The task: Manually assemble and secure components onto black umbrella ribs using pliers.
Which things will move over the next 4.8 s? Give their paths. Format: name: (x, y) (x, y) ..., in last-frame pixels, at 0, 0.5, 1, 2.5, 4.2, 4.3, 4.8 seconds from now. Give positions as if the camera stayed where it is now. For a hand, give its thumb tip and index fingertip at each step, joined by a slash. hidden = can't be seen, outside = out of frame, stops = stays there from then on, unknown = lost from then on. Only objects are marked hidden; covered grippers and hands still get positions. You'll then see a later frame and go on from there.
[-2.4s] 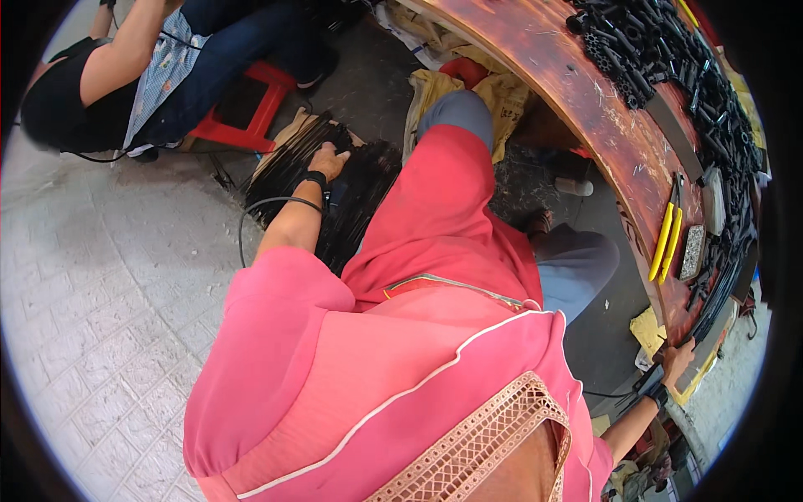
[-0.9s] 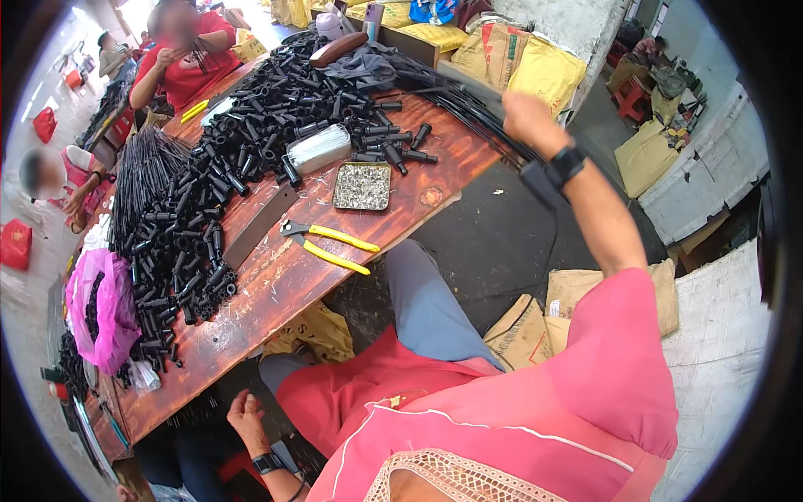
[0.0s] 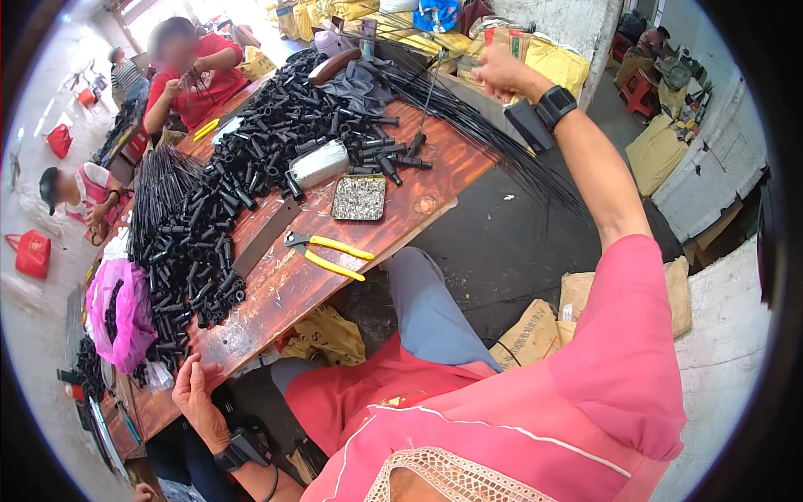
bundle of black umbrella ribs: (433, 53) (423, 33) (416, 42) (495, 53) (459, 46) (453, 59) (321, 110)
left hand: (192, 363)/(196, 354) (231, 296)/(240, 284) (481, 125)/(475, 102) (407, 141)/(410, 129) (346, 140)/(350, 132) (325, 153)/(330, 143) (222, 262)/(227, 229)
right hand: (472, 74)/(485, 83) (468, 60)/(470, 68) (459, 57)/(469, 62) (497, 73)/(493, 83) (447, 45)/(445, 62) (434, 89)/(431, 105) (326, 118)/(326, 139)

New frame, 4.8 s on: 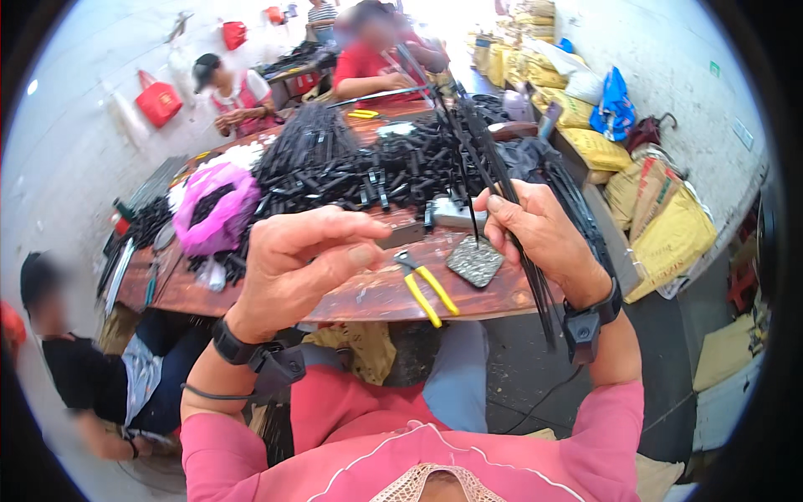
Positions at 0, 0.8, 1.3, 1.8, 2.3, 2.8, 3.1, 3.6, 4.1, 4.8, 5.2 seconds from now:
bundle of black umbrella ribs: (492, 182) (246, 264) (239, 262) (255, 296) (209, 284) (211, 285) (197, 290) (204, 264) (298, 235) (341, 190) (338, 192)
left hand: (363, 255)/(380, 234) (223, 240)/(232, 242) (181, 254)/(192, 255) (143, 272)/(166, 248) (107, 298)/(119, 279) (158, 296)/(168, 276) (196, 293)/(216, 263) (201, 273)/(226, 233) (296, 234)/(337, 197) (343, 195)/(388, 169) (341, 197)/(382, 171)
right hand: (493, 192)/(483, 206) (271, 304)/(267, 321) (314, 249)/(308, 264) (330, 199)/(314, 218) (230, 286)/(232, 299) (239, 302)/(240, 308) (252, 327)/(251, 318) (292, 362)/(284, 354) (340, 334)/(331, 323) (372, 298)/(359, 290) (362, 311)/(349, 293)

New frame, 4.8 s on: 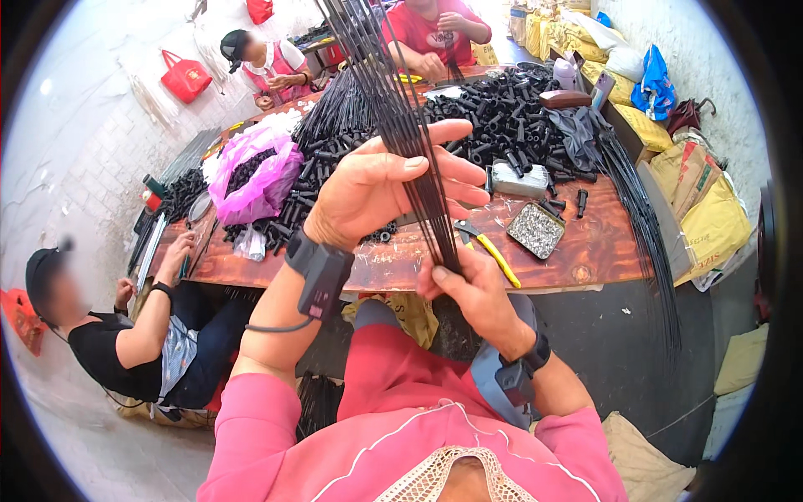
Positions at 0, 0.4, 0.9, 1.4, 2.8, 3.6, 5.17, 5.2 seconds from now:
bundle of black umbrella ribs: (408, 144) (407, 145) (409, 181) (415, 182) (425, 245) (428, 245) (416, 222) (415, 220)
left hand: (417, 146)/(461, 122) (417, 149)/(456, 124) (408, 135)/(445, 129) (422, 165)/(447, 153) (431, 199)/(436, 166) (436, 202)/(449, 192) (418, 211)/(431, 207) (418, 211)/(431, 207)
right hand: (436, 266)/(421, 256) (427, 280)/(411, 260) (420, 266)/(404, 267) (422, 268)/(431, 273) (435, 330)/(434, 325) (497, 231)/(492, 216) (514, 151)/(520, 140) (513, 150)/(520, 140)

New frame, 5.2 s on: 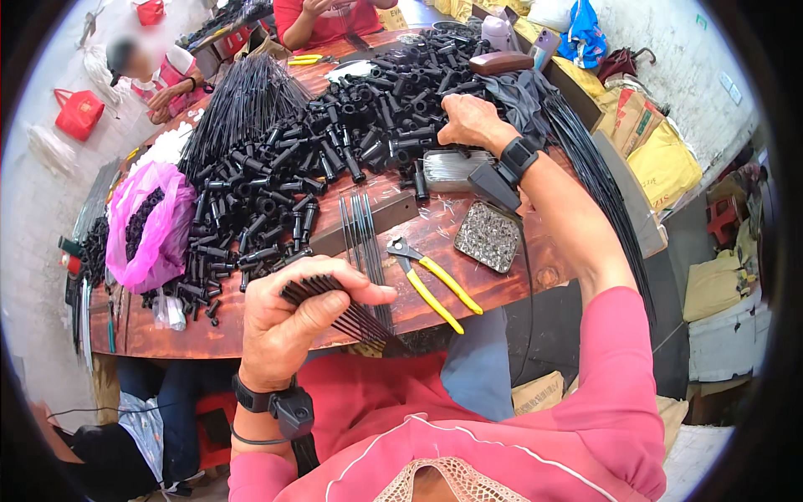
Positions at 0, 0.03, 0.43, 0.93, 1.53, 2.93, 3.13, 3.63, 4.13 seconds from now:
bundle of black umbrella ribs: (345, 314) (344, 312) (328, 308) (342, 312) (357, 322) stops
left hand: (344, 300)/(361, 283) (344, 300)/(361, 283) (335, 301)/(355, 284) (338, 291)/(357, 273) (349, 276)/(364, 258) (366, 256)/(387, 245) stops
right hand: (448, 135)/(454, 120) (447, 134)/(453, 119) (397, 104)/(404, 103) (470, 137)/(472, 136) (483, 145)/(480, 143) (450, 262)/(402, 228) (450, 263)/(398, 233) (450, 259)/(394, 230) (454, 254)/(401, 228)

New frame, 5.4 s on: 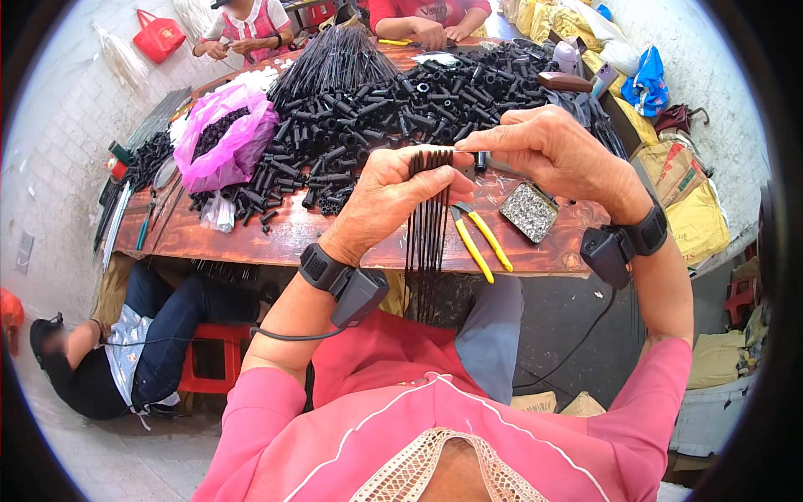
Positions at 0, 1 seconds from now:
thin metal wire: (467, 153) (483, 168)

